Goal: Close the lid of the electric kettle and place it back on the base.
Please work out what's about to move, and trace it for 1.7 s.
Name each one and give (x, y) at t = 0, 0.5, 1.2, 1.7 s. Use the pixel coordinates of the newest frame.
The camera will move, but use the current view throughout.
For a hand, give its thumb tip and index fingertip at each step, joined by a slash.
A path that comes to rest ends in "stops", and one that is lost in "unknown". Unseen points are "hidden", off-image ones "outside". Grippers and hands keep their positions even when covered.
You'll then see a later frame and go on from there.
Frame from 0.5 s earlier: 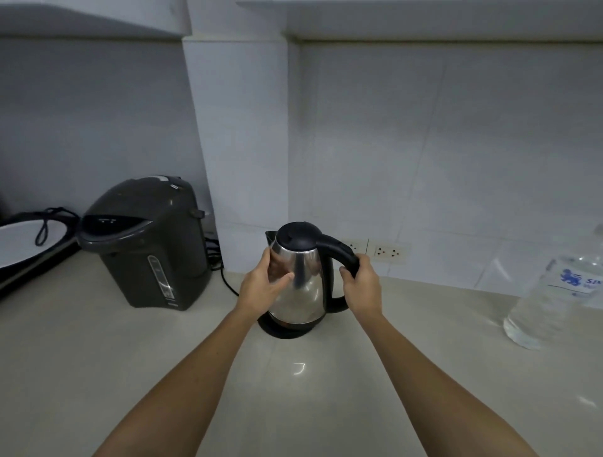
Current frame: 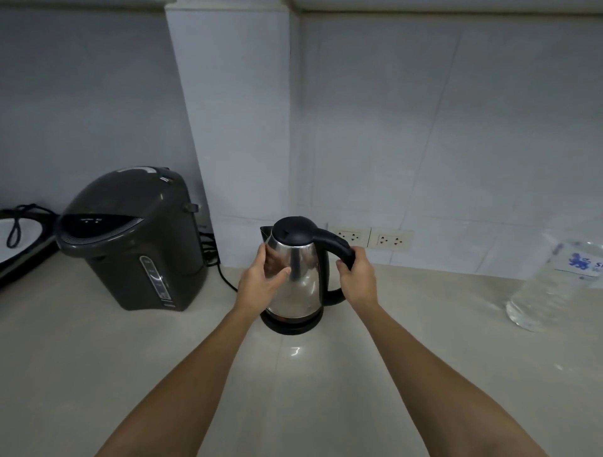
right hand: (340, 261)/(342, 253) (340, 265)/(343, 256) (346, 241)/(342, 259) (356, 244)/(350, 260)

